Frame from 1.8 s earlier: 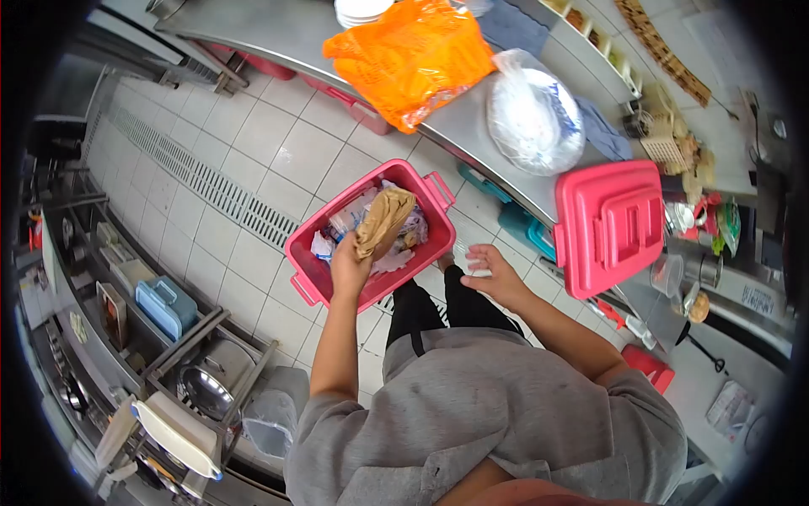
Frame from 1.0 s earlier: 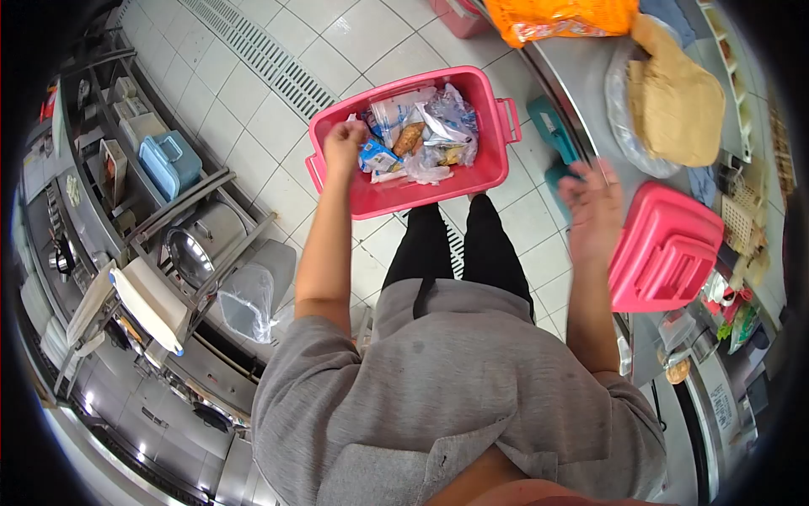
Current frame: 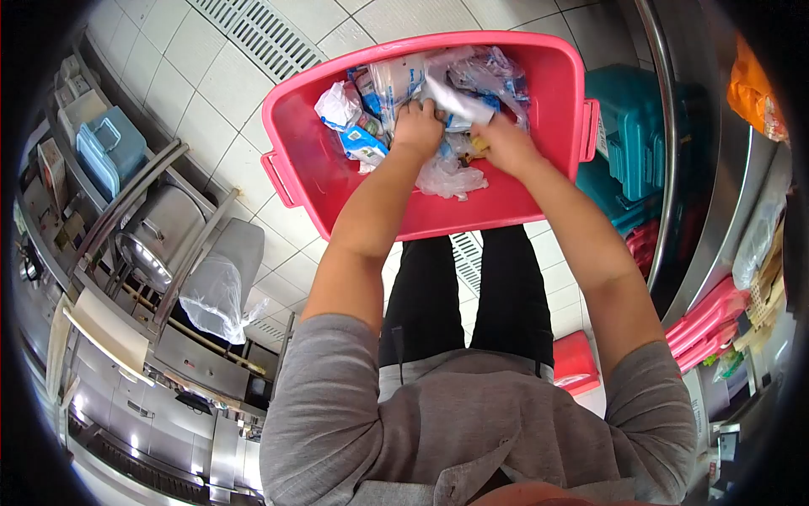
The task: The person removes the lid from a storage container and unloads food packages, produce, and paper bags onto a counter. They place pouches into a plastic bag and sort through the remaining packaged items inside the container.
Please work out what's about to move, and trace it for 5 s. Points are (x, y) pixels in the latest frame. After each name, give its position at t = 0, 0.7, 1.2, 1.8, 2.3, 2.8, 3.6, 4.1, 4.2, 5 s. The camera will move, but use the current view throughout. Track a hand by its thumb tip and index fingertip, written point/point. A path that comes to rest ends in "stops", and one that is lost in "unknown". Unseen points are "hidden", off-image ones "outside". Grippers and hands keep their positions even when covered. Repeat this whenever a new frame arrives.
pair of sweet potatoes: (430, 114) (404, 145) (408, 145) (414, 148) (406, 144) (369, 174) (303, 233) (293, 239) (293, 240) (314, 237)
spotted yellow bananas: (478, 145) (476, 163) (631, 183) (695, 177) hidden hidden hidden hidden hidden hidden
white paper bag: (455, 96) (445, 102) (445, 102) (445, 102) (445, 102) (427, 96) hidden hidden hidden hidden
crumpled clear plastic bag: (449, 176) (449, 176) (449, 176) (449, 176) (449, 176) (449, 176) (449, 176) (417, 163) (442, 153) (485, 142)
left hand: (433, 130)/(434, 123) (396, 162)/(386, 139) (401, 159)/(392, 134) (399, 160)/(392, 134) (400, 159)/(391, 132) (380, 197)/(344, 180) (324, 244)/(285, 230) (302, 255)/(277, 241) (303, 255)/(277, 240) (322, 259)/(294, 243)
right hand: (486, 141)/(480, 127) (494, 175)/(493, 157) (662, 194)/(661, 177) (698, 184)/(707, 176) (651, 177)/(660, 180) (434, 129)/(444, 102) unknown

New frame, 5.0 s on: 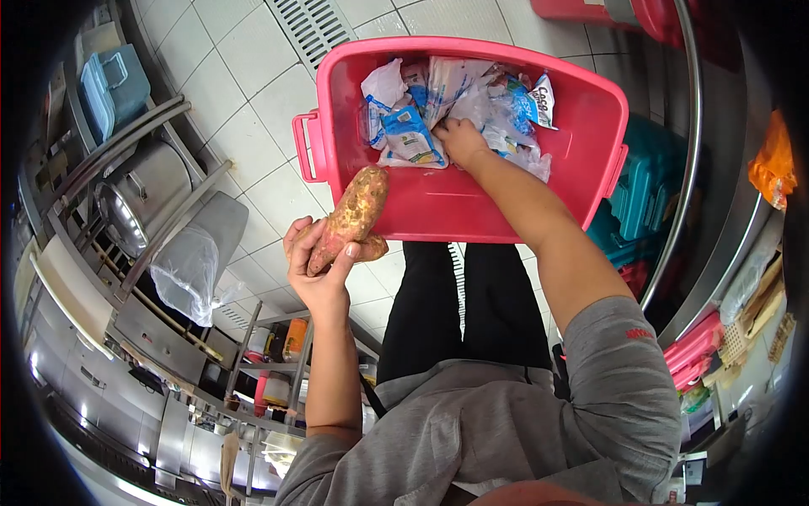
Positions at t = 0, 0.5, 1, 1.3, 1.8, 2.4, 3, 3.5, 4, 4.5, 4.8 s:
brown paper bag: (765, 301) (765, 301) (765, 301) (765, 301) (765, 301) (765, 301) (765, 301) (779, 316) (773, 322) (757, 324) (757, 324)
pair of sweet potatoes: (351, 221) (349, 270) (273, 347) (255, 348) (291, 304) (425, 273) (716, 322) (767, 294) (771, 254) (766, 243) (766, 243)
folded white paper: (468, 108) (478, 137) (160, 406) (149, 349) hidden hidden hidden hidden hidden hidden hidden
white pack of plastic bags with blue print: (453, 80) (453, 80) (455, 85) (456, 88) (459, 94) (658, 128) hidden hidden hidden hidden hidden
left hand: (353, 247)/(324, 223) (352, 307)/(320, 296) (268, 365)/(252, 353) (246, 355)/(236, 352) (281, 333)/(267, 318) (423, 326)/(395, 298) (720, 456)/(762, 350) (773, 350)/(784, 312) (780, 297)/(784, 267) (722, 317)/(744, 294) (461, 153)/(468, 129)
right hand: (451, 146)/(448, 133) (537, 176)/(546, 160) (161, 394)/(153, 398) (173, 343)/(160, 334) (437, 134)/(440, 121) (705, 239)/(738, 218) unknown

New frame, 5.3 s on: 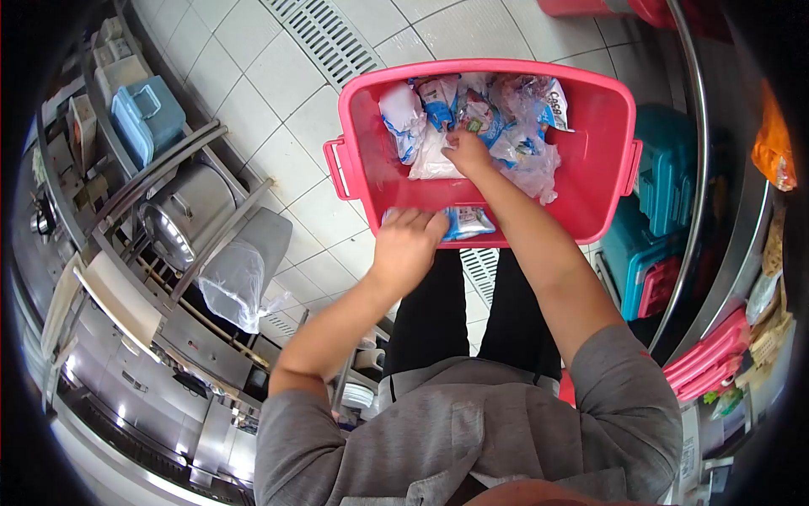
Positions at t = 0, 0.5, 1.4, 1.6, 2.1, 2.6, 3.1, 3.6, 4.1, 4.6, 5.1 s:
crumpled clear plastic bag: (531, 168) (550, 178) (510, 179) (510, 179) (539, 194) (596, 253) (623, 276) (566, 395) outside (212, 445) (72, 380)
folded blue coconut milk pouch: hidden hidden hidden hidden (510, 169) (568, 197) (598, 200) (476, 285) (327, 366) (239, 404) (109, 350)
white pouch with blue edges: (453, 224) (416, 240) (409, 244) (407, 257) (411, 203) hidden hidden hidden hidden hidden hidden
blue Coco Mama coconut milk pouch: (516, 142) (516, 146) (546, 138) (518, 143) (488, 123) (488, 123) (488, 123) (488, 123) hidden hidden hidden
left hand: (433, 234)/(436, 229) (398, 258)/(389, 233) (371, 249)/(392, 228) (366, 249)/(399, 237) (385, 208)/(398, 188) (566, 260)/(557, 213) (550, 225)/(546, 221) (537, 322)/(536, 282) (333, 502)/(371, 471) (217, 400)/(216, 382) (102, 387)/(84, 375)
right hand: (445, 151)/(449, 140) (508, 159)/(514, 146) (556, 149)/(560, 137) (533, 154)/(540, 139) (550, 225)/(556, 215) (624, 224)/(612, 223) (644, 243)/(652, 234) (557, 400)/(552, 359) (425, 496)/(408, 435) (227, 396)/(239, 407) (101, 299)/(116, 295)

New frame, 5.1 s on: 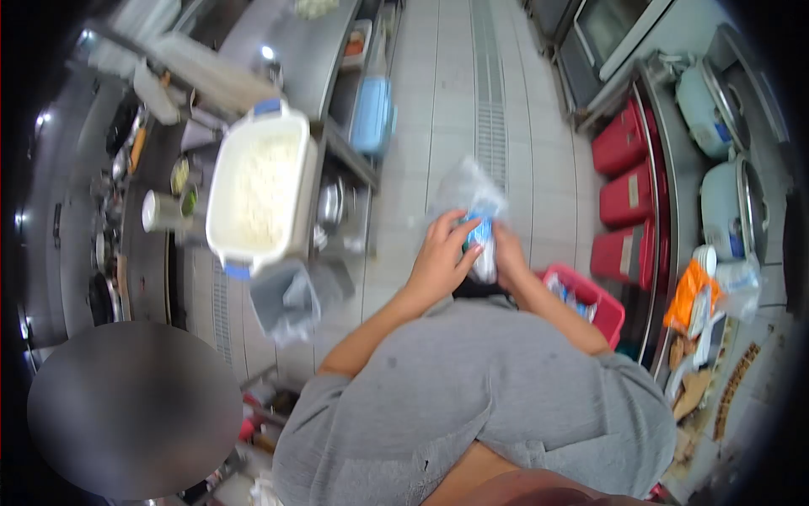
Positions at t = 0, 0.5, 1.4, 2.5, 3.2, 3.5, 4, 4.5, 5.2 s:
crumpled clear plastic bag: (468, 196) (453, 34) outside outside outside outside outside outside outside
folded blue coconut milk pouch: (480, 243) (450, 68) outside outside outside outside outside outside outside
left hand: (477, 247)/(476, 218) (451, 63)/(444, 47) outside outside outside outside outside outside outside
right hand: (493, 221)/(478, 228) (462, 44)/(453, 47) outside outside outside outside outside outside outside

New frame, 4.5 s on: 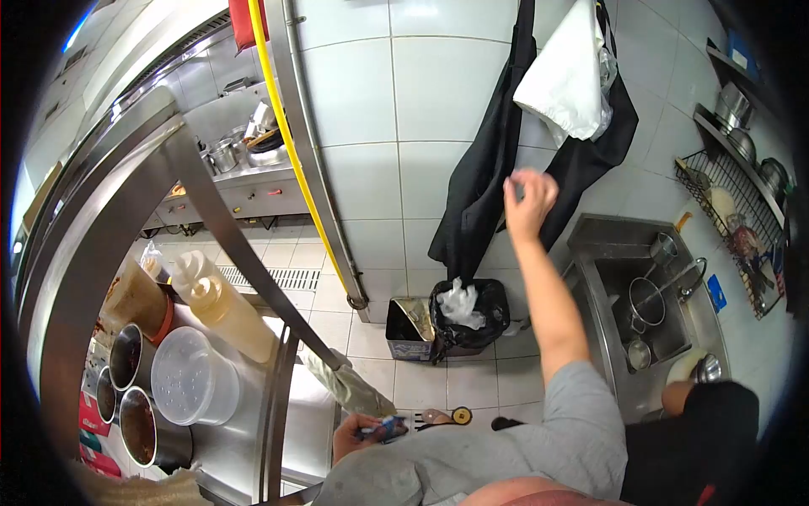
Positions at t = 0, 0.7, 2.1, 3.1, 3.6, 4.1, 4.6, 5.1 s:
folded blue coconut milk pouch: (383, 430) (417, 369) outside hidden hidden hidden (85, 445) hidden
translucent plastic bag with blue print: (562, 73) (569, 83) outside hidden outside hidden hidden (65, 410)
left hand: (386, 434)/(377, 427) (414, 372)/(406, 369) outside unknown
right hand: (508, 186)/(520, 171) (585, 112)/(591, 108) outside outside (129, 463)/(134, 465) unknown

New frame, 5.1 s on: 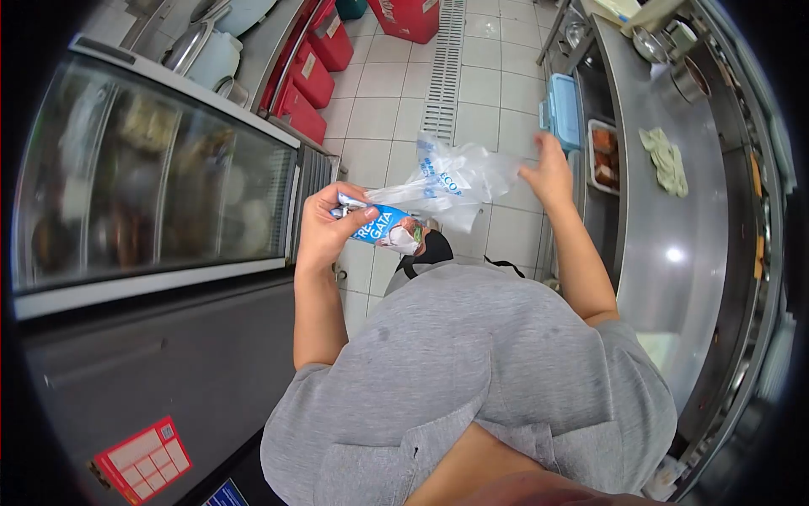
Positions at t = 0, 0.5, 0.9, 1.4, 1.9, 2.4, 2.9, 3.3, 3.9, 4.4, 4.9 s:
folded blue coconut milk pouch: (383, 226) outside outside outside outside hidden hidden hidden hidden hidden hidden
blue Coco Mama coconut milk pouch: hidden hidden hidden hidden (401, 7) (401, 7) (403, 5) outside outside outside outside
translucent plastic bag with blue print: (453, 181) outside outside outside outside outside outside outside outside outside outside
left hand: (375, 211)/(366, 203) outside outside outside outside outside (407, 1)/(405, 4) outside outside outside (404, 4)/(397, 10)
right hand: (526, 163)/(535, 140) outside outside outside outside outside outside outside outside outside outside

